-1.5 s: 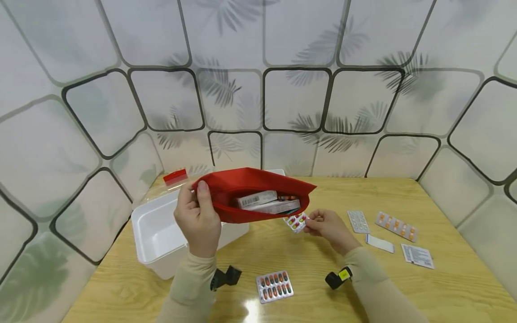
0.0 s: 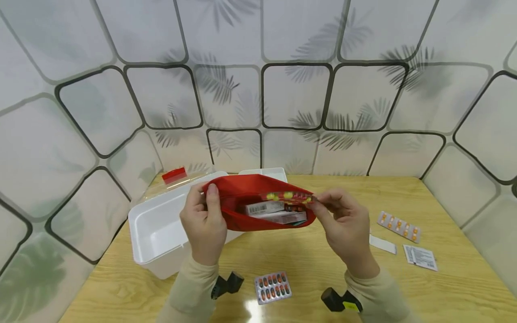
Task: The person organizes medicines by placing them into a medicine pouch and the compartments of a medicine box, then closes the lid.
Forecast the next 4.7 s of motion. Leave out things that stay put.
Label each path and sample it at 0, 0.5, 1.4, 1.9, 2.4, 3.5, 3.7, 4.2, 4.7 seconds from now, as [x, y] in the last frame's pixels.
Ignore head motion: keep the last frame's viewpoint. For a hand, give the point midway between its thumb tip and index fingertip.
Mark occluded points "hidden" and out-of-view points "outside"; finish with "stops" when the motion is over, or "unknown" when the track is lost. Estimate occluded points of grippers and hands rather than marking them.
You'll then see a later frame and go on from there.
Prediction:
red zippered medicine pouch: [258, 203] [263, 206] [268, 208] [267, 211] [269, 215] [254, 204] [266, 203] [276, 211] [261, 202]
blister pack of red and yellow capsules: [288, 197] [266, 211] [274, 213] [273, 214] [269, 215] [255, 202] [266, 199] [268, 209] [261, 196]
left hand: [216, 185] [225, 187] [231, 190] [236, 193] [243, 197] [209, 183] [216, 182] [218, 189] [212, 187]
right hand: [313, 202] [294, 210] [300, 204] [293, 206] [280, 212] [313, 194] [327, 188] [338, 185] [327, 186]

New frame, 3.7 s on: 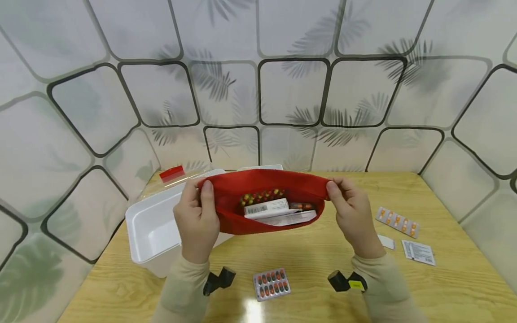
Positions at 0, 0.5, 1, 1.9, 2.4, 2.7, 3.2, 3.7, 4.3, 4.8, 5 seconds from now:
red zippered medicine pouch: [263, 201] [272, 209] [258, 200] [243, 195] stops
blister pack of red and yellow capsules: [263, 196] [264, 207] [257, 194] [242, 189] stops
left hand: [212, 181] [214, 187] [208, 185] [200, 180] [196, 182] [196, 183] stops
right hand: [324, 185] [335, 182] [325, 184] [326, 228] [302, 246] [291, 255] [278, 269] stops

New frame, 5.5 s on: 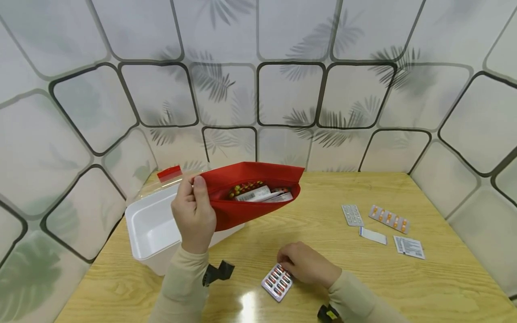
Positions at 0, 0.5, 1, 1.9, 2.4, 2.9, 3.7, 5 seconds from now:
red zippered medicine pouch: [247, 194] [248, 194] [247, 194] [251, 196] [258, 201] [260, 201] [265, 206] [270, 203]
blister pack of red and yellow capsules: [246, 188] [247, 189] [247, 189] [250, 190] [256, 195] [257, 196] [262, 203] [265, 196]
blister pack of orange and green capsules: [278, 282] [282, 271] [280, 268] [295, 220] [296, 193] [292, 199] [292, 209] [301, 200]
left hand: [206, 179] [206, 179] [206, 179] [210, 180] [217, 182] [218, 183] [230, 189] [219, 179]
right hand: [279, 264] [280, 253] [281, 249] [312, 212] [316, 195] [307, 197] [294, 206] [325, 190]

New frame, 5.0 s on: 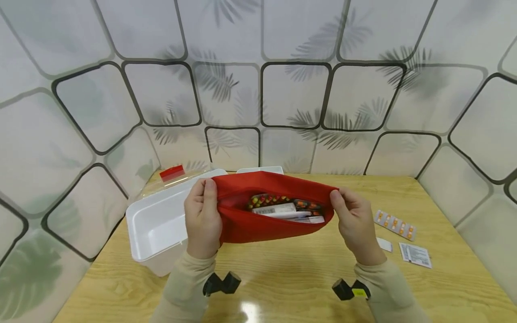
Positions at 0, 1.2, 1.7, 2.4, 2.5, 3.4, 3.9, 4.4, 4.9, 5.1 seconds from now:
red zippered medicine pouch: [271, 207] [291, 203] [278, 201] [298, 216] [297, 216] [303, 222] [290, 232] [289, 236] [285, 241] [285, 241]
blister pack of red and yellow capsules: [267, 200] [290, 188] [277, 186] hidden hidden hidden hidden hidden hidden hidden
blister pack of orange and green capsules: [304, 205] [328, 199] [304, 193] hidden hidden hidden hidden hidden hidden hidden
left hand: [219, 183] [242, 188] [244, 188] [281, 209] [285, 210] [293, 218] [286, 222] [281, 226] [273, 221] [271, 220]
right hand: [328, 195] [354, 184] [343, 186] [291, 224] [291, 222] [299, 226] [281, 240] [290, 241] [300, 235] [302, 234]

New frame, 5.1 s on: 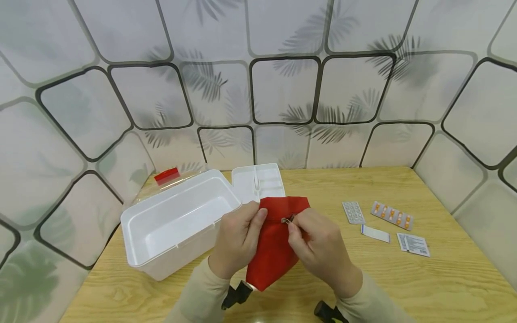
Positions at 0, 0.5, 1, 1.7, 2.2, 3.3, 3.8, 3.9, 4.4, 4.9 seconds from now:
red zippered medicine pouch: [277, 239] [277, 240] [278, 238] [281, 233] [279, 232] [276, 224] [275, 222] [274, 221] [271, 221] [269, 218]
left hand: [263, 218] [260, 218] [277, 223] [268, 222] [261, 218] [249, 207] [247, 205] [246, 205] [238, 202] [235, 202]
right hand: [295, 230] [292, 230] [289, 230] [292, 229] [294, 228] [311, 219] [313, 216] [312, 215] [319, 212] [327, 204]

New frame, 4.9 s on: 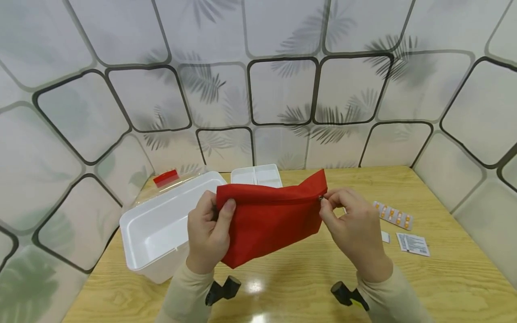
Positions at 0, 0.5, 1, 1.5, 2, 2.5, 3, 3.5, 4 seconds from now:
red zippered medicine pouch: [268, 220] [270, 218] [273, 216] [278, 218] [287, 216] [286, 203] [270, 192] [246, 188] [227, 189]
left hand: [234, 204] [230, 202] [222, 199] [222, 202] [227, 193] [228, 190] [211, 185] [187, 181] [170, 178]
right hand: [326, 205] [336, 199] [346, 196] [349, 192] [352, 179] [349, 178] [335, 183] [316, 194] [285, 186]

